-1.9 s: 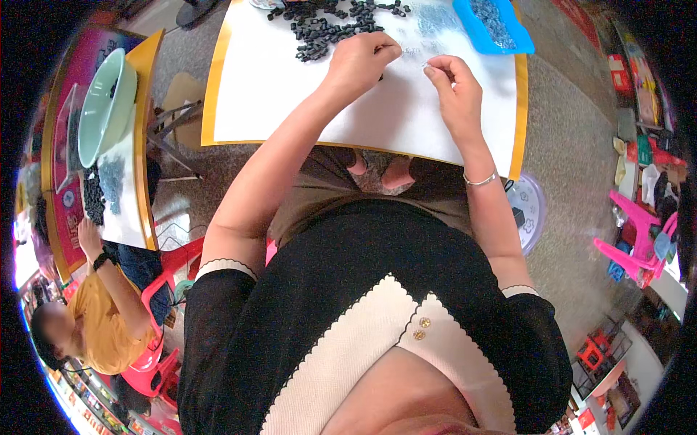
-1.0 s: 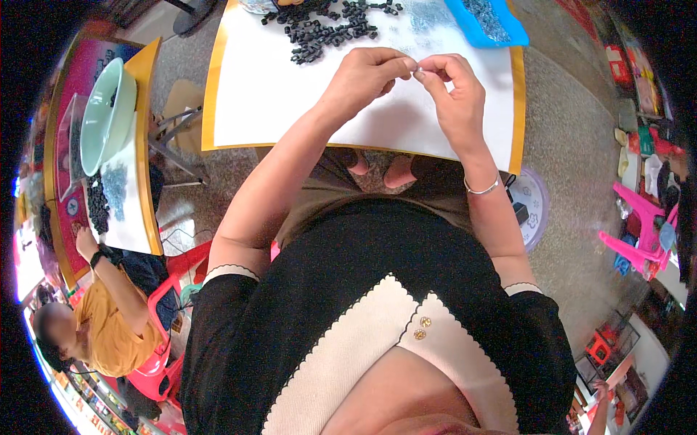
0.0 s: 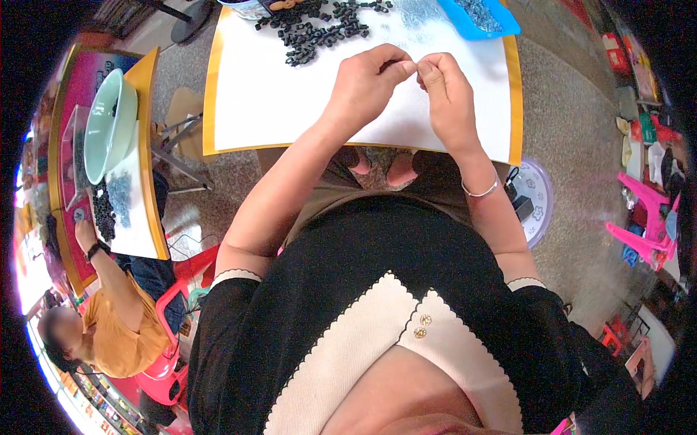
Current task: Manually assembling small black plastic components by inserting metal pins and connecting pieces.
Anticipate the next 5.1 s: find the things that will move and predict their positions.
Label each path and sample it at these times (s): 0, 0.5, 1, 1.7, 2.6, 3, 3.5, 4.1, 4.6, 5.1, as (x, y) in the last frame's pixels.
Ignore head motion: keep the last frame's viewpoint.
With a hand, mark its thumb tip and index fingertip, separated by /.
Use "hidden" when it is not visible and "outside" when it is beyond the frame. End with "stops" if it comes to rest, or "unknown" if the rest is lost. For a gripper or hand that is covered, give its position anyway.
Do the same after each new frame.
black plastic cord-lock housing: hidden hidden hidden (364, 88) (357, 98) (353, 112) (334, 85) (325, 81) stops
black plastic plunger insert: hidden hidden hidden hidden hidden hidden hidden (335, 41) (339, 40) (345, 62)
small metal spring: (412, 67) (415, 68) (405, 78) (375, 88) (360, 96) hidden hidden hidden hidden hidden
left hand: (409, 68)/(403, 70) (405, 68)/(411, 67) (394, 76)/(402, 76) (345, 89)/(366, 76) (348, 102)/(358, 85) (345, 114)/(360, 103) (322, 89)/(334, 76) (315, 85)/(326, 72) stops
right hand: (423, 64)/(420, 70) (419, 75)/(421, 67) (411, 82)/(409, 69) (381, 92)/(380, 84) (372, 100)/(366, 91) (357, 114)/(365, 104) (343, 60)/(342, 57) (343, 41)/(339, 36) (341, 45)/(335, 37) (353, 58)/(337, 55)

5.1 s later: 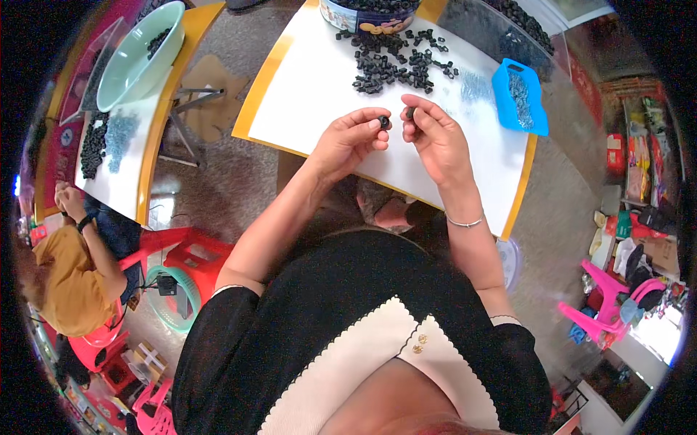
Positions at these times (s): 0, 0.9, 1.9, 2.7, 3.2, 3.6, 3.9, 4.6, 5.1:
black plastic cord-lock housing: (383, 122) (391, 127) (398, 129) (400, 135) (398, 139) (402, 140) (403, 139) (400, 147) (398, 152)
black plastic plunger insert: (411, 112) (400, 128) (408, 128) (409, 138) (406, 145) (411, 145) (410, 142) hidden hidden
left hand: (375, 122)/(387, 113) (385, 128)/(394, 118) (394, 130)/(402, 123) (395, 138)/(402, 126) (393, 139)/(402, 128) (397, 141)/(405, 129) (394, 139)/(405, 133) (393, 147)/(403, 154) (392, 142)/(403, 149)
right hand: (420, 112)/(406, 102) (408, 132)/(402, 123) (415, 135)/(416, 126) (414, 143)/(416, 137) (411, 151)/(413, 142) (413, 150)/(417, 143) (410, 148)/(415, 140) (404, 160)/(406, 147) (396, 164)/(397, 145)

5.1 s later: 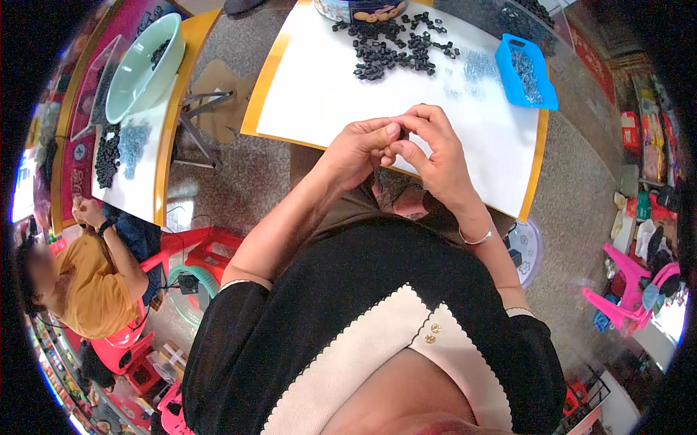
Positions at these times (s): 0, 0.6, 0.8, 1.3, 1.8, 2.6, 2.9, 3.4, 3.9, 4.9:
black plastic cord-lock housing: (403, 134) (403, 129) (406, 132) hidden hidden hidden (466, 66) hidden hidden hidden
black plastic cord-lock housing: (423, 104) (423, 104) (423, 104) (423, 104) (423, 104) (423, 104) (423, 104) (423, 104) (420, 107) (400, 115)
left hand: (395, 124)/(408, 131) (395, 126)/(406, 119) (397, 126)/(409, 123) (407, 132)/(405, 161) (420, 142)/(416, 163) (421, 128)/(418, 156) (394, 106)/(412, 136) (368, 101)/(375, 105) (389, 105)/(394, 111) (392, 113)/(397, 107)
right hand: (401, 146)/(401, 127) (413, 137)/(410, 118) (416, 140)/(415, 125) (412, 150)/(415, 135) (417, 155)/(413, 138) (432, 134)/(416, 129) (478, 77)/(465, 62) (467, 19)/(468, 10) (424, 113)/(422, 101) (459, 124)/(462, 119)

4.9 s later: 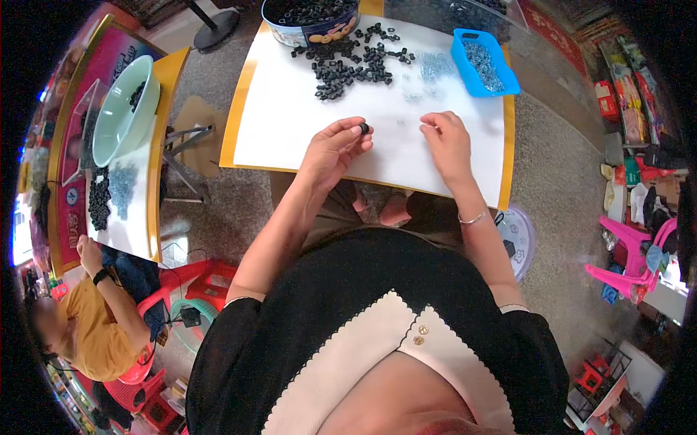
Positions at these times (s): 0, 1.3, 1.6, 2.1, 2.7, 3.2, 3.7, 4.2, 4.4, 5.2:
black plastic cord-lock housing: (364, 128) (364, 148) (355, 135) (331, 129) (330, 126) (338, 124) (338, 128) (346, 137) (348, 146) (346, 140)
black plastic plunger insert: hidden hidden hidden hidden (337, 94) (346, 123) (344, 131) hidden hidden hidden
left hand: (356, 127)/(362, 121) (360, 147)/(370, 142) (348, 136)/(358, 127) (327, 131)/(334, 122) (324, 127)/(332, 119) (329, 125)/(338, 117) (335, 128)/(341, 119) (344, 135)/(353, 129) (344, 142)/(358, 140) (339, 132)/(356, 134)
right hand: (425, 127)/(427, 121) (370, 149)/(370, 144) (385, 116)/(380, 123) (341, 93)/(339, 89) (343, 94)/(340, 89) (352, 125)/(349, 120) (350, 133)/(351, 127) (352, 144)/(356, 132) (351, 152)/(354, 139) (357, 145)/(353, 124)

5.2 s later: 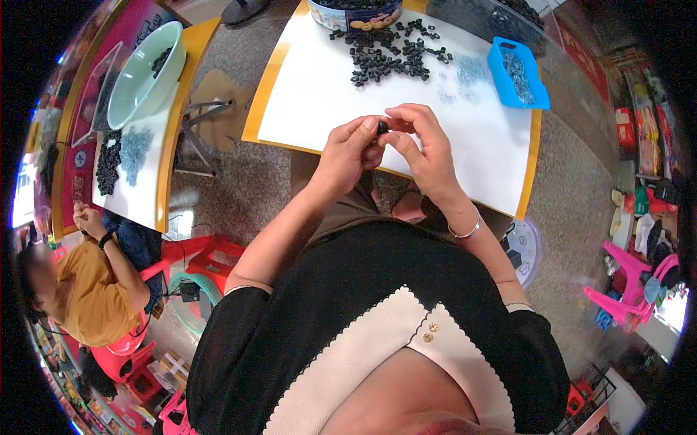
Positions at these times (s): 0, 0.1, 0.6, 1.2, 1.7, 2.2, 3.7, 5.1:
black plastic cord-lock housing: (382, 128) (385, 130) (389, 131) (394, 133) (395, 135) (398, 133) (397, 125) hidden
left hand: (375, 120)/(390, 125) (374, 121)/(391, 128) (378, 122)/(395, 119) (386, 133)/(396, 125) (393, 139)/(397, 128) (395, 137)/(399, 125) (395, 127)/(401, 128) (398, 122)/(410, 135)
right hand: (393, 135)/(391, 114) (388, 137)/(383, 119) (396, 148)/(393, 125) (410, 140)/(404, 128) (407, 144)/(411, 133) (409, 140)/(415, 131) (421, 124)/(422, 126) (415, 137)/(411, 124)

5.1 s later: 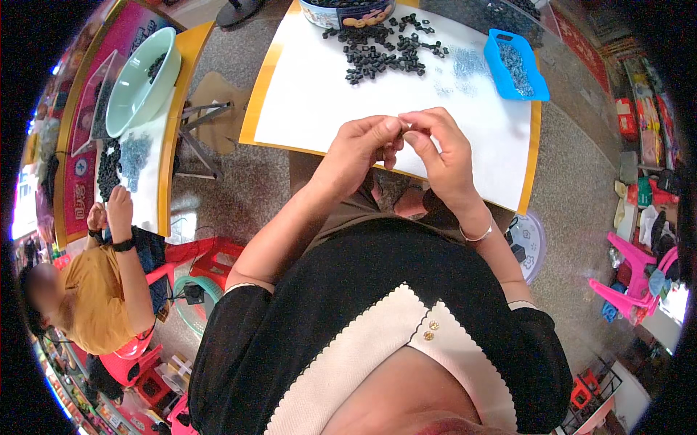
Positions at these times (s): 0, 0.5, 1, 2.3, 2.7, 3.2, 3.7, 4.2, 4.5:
black plastic cord-lock housing: hidden hidden hidden hidden (401, 44) (389, 87) (382, 107) stops
left hand: (394, 119)/(406, 131) (390, 120)/(404, 134) (379, 110)/(397, 114) (374, 100)/(380, 101) (374, 100)/(379, 102) (380, 87)/(387, 84) (373, 105)/(382, 100) (372, 110)/(382, 105) (376, 109)/(386, 104)
right hand: (411, 134)/(406, 121) (398, 139)/(389, 117) (437, 93)/(430, 76) (385, 42)/(384, 37) (399, 51)/(396, 37) (393, 95)/(391, 72) (466, 111)/(467, 110) (450, 92)/(452, 89) (455, 100)/(453, 98)

